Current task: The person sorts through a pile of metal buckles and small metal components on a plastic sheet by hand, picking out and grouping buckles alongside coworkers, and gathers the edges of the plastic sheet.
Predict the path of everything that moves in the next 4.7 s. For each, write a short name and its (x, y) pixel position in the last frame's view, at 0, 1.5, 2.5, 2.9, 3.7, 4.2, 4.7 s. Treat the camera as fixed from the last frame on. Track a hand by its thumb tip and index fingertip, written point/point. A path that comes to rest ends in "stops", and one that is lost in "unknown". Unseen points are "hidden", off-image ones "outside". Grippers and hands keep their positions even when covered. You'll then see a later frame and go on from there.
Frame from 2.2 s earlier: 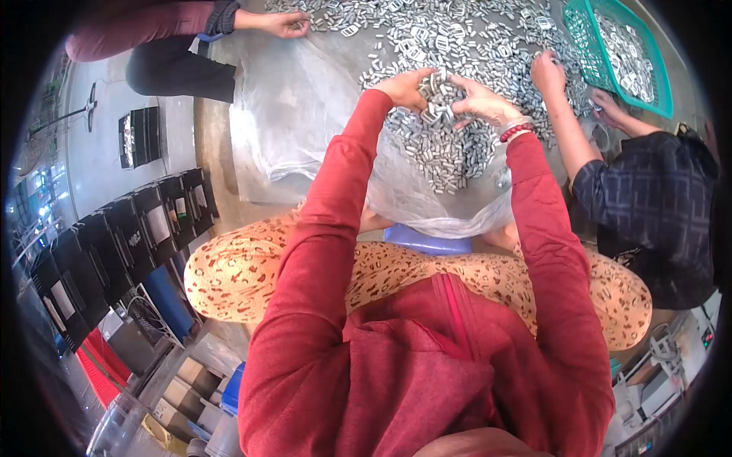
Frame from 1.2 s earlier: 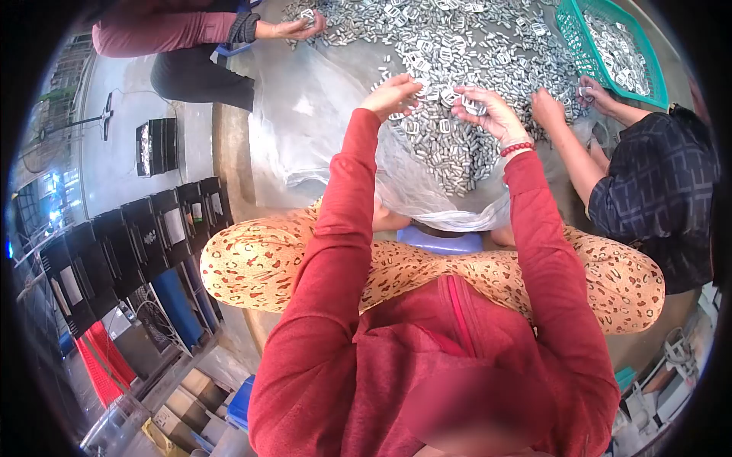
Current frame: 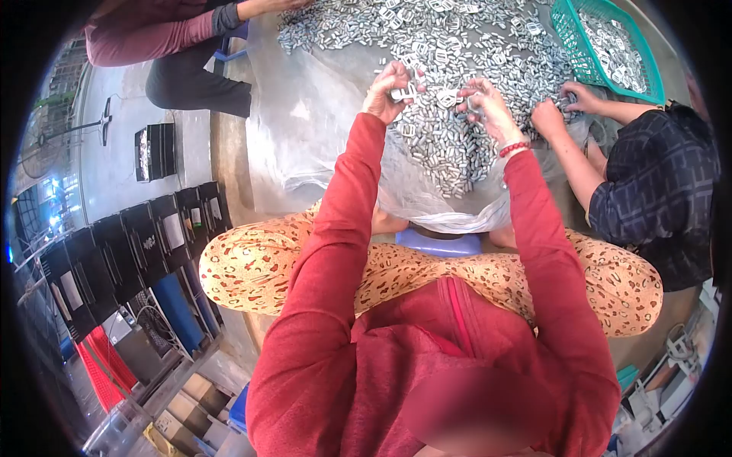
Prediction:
bunch of silver metal buckles: (404, 87) (358, 152) (360, 118) (374, 103) (381, 94) (437, 100) (363, 91)
bunch of silver metal buckles: (472, 103) (460, 104) (455, 108) (470, 109) (488, 98) (482, 94) (455, 99)
left hand: (400, 80)/(407, 67) (362, 140)/(364, 132) (336, 98)/(357, 99) (388, 87)/(393, 83) (375, 80)/(381, 73) (453, 90)/(456, 85) (371, 74)/(372, 72)
right hand: (472, 98)/(467, 89) (449, 105)/(451, 103) (447, 118)/(449, 110) (467, 108)/(467, 101) (497, 85)/(468, 75) (487, 77)/(471, 79) (453, 106)/(450, 91)

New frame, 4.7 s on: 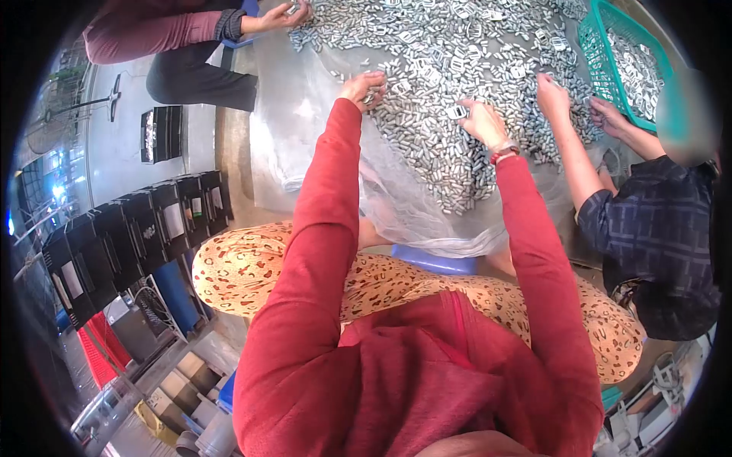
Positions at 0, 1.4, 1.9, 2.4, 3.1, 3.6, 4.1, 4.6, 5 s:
bunch of silver metal buckles: (371, 95) (481, 113) hidden hidden hidden hidden hidden hidden hidden
bunch of silver metal buckles: (467, 113) (488, 122) hidden hidden hidden hidden hidden hidden hidden
bunch of silver metal buckles: hidden hidden hidden hidden hidden hidden (406, 97) (418, 98) (386, 92)
bunch of silver metal buckles: hidden hidden hidden hidden hidden (513, 127) (500, 134) (530, 123) (470, 96)
left hand: (380, 78)/(382, 75) (496, 133)/(501, 110) (428, 57)/(427, 46) (448, 99)/(448, 72) (413, 118)/(427, 109) (410, 110)/(412, 104) (419, 107)/(408, 105) (417, 103)/(406, 105) (394, 78)/(399, 74)
right hand: (463, 121)/(462, 104) (500, 106)/(478, 92) (652, 82)/(646, 68) (465, 108)/(470, 77) (483, 119)/(475, 113) (506, 112)/(494, 85) (490, 139)/(495, 126) (533, 109)/(530, 112) (455, 99)/(457, 91)

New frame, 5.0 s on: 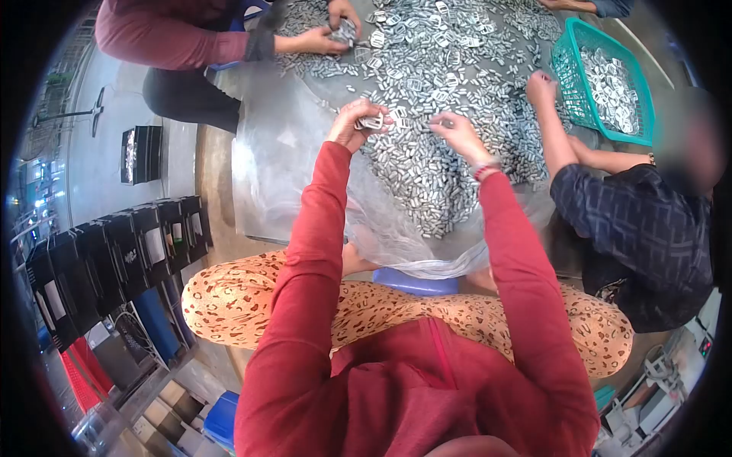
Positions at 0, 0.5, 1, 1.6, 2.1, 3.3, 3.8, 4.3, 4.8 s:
bunch of silver metal buckles: (369, 121) (395, 104) (396, 97) (403, 84) (432, 73) (389, 86) (455, 128) hidden hidden
bunch of silver metal buckles: (447, 123) (439, 137) (487, 138) (444, 127) (482, 86) (481, 128) (462, 147) hidden hidden
left hand: (377, 108)/(381, 104) (406, 107)/(393, 98) (400, 90)/(402, 92) (419, 96)/(411, 84) (440, 80)/(437, 75) (411, 98)/(399, 90) (465, 132)/(458, 114) (427, 94)/(411, 70) (386, 76)/(380, 32)
right hand: (433, 127)/(435, 119) (425, 141)/(432, 140) (480, 124)/(481, 123) (436, 125)/(443, 124) (471, 79)/(471, 74) (483, 105)/(476, 106) (488, 124)/(465, 113) (632, 83)/(604, 62) (466, 90)/(468, 67)

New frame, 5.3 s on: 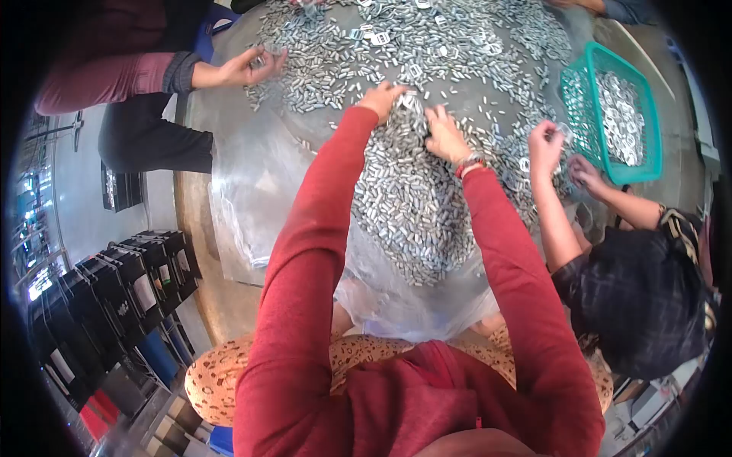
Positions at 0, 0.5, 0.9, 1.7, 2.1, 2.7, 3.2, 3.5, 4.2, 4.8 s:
bunch of silver metal buckles: hidden hidden hidden hidden hidden (402, 174) (404, 175) (379, 177) (372, 187) (370, 168)
bunch of silver metal buckles: hidden hidden hidden hidden (498, 223) (458, 216) (487, 227) (479, 252) (470, 205) (441, 187)
left hand: (383, 114)/(406, 90) (423, 217)/(425, 176) (420, 220)/(409, 209) (421, 218)/(414, 199) (414, 190)/(416, 173) (422, 186)/(410, 178) (408, 189)/(399, 168) (383, 158)/(393, 164) (386, 179)/(379, 170) (388, 161)/(390, 157)
right hand: (431, 140)/(426, 110) (441, 228)/(439, 193) (433, 204)/(427, 187) (441, 206)/(436, 202) (485, 224)/(492, 195) (447, 228)/(452, 210) (485, 226)/(483, 214) (463, 269)/(475, 251) (459, 192)/(454, 181) (430, 194)/(436, 178)

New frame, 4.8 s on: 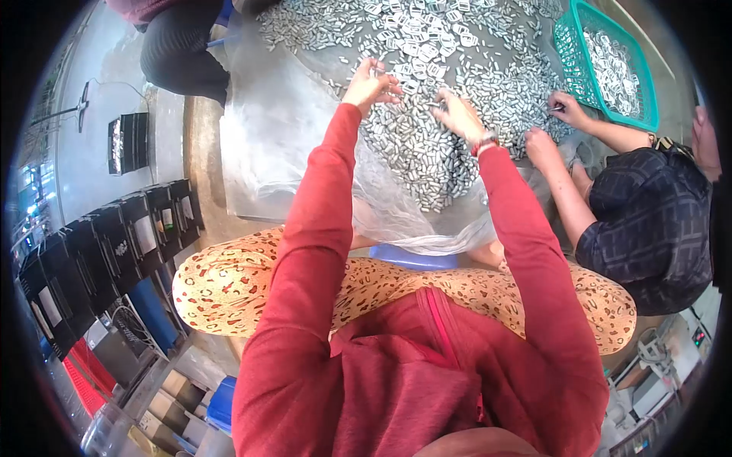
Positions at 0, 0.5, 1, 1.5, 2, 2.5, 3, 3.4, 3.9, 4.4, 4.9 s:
bunch of silver metal buckles: (376, 82) (405, 85) (433, 134) (402, 85) (400, 82) (376, 56) (409, 64) (393, 56) (470, 103) hidden hidden
bunch of silver metal buckles: (444, 106) (485, 112) (460, 115) (481, 121) (450, 66) (456, 98) (450, 125) (492, 123) (475, 115) hidden hidden
left hand: (393, 74)/(394, 74) (415, 80)/(410, 78) (434, 138)/(436, 127) (416, 83)/(419, 75) (411, 82)/(403, 78) (366, 33)/(382, 40) (424, 74)/(413, 60) (409, 69)/(404, 54) (464, 120)/(490, 101) (396, 37)/(398, 19) (408, 91)/(407, 78)
right hand: (433, 112)/(439, 100) (486, 101)/(476, 100) (449, 120)/(455, 112) (482, 109)/(476, 101) (435, 66)/(440, 58) (444, 100)/(445, 86) (451, 126)/(455, 115) (493, 111)/(489, 106) (489, 95)/(465, 80) (622, 47)/(618, 42) (435, 60)/(449, 46)

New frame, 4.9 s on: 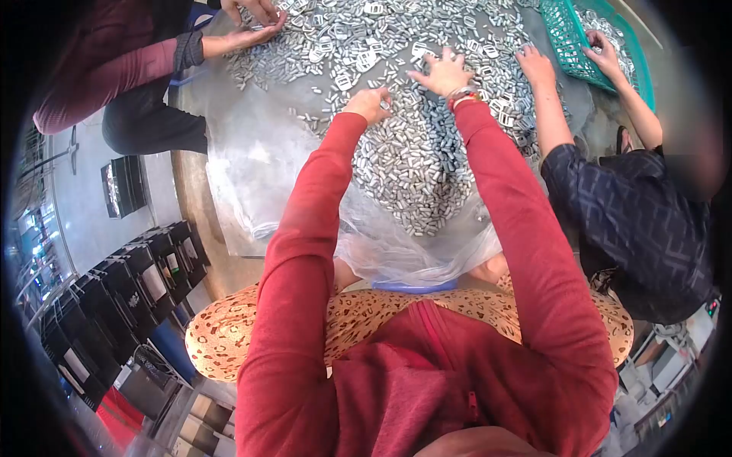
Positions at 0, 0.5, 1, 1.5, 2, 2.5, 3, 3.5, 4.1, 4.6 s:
bunch of silver metal buckles: hidden hidden (389, 124) (377, 136) (409, 112) (406, 111) (382, 127) (395, 131) (369, 126) (409, 113)
bunch of silver metal buckles: hidden (408, 135) (448, 133) (456, 142) (457, 156) (438, 114) (496, 139) (453, 112) (467, 128) (425, 110)
left hand: (387, 115)/(385, 100) (378, 112)/(377, 110) (397, 138)/(391, 123) (393, 142)/(384, 135) (414, 120)/(412, 113) (426, 122)/(408, 116) (391, 110)/(395, 111) (410, 137)/(404, 124) (356, 105)/(368, 108) (416, 120)/(405, 111)
right hand: (411, 78)/(424, 59) (407, 154)/(401, 125) (443, 151)/(439, 125) (450, 146)/(443, 132) (449, 160)/(444, 136) (433, 126)/(442, 119) (498, 134)/(488, 119) (440, 105)/(440, 100) (459, 110)/(455, 110) (425, 119)/(428, 104)

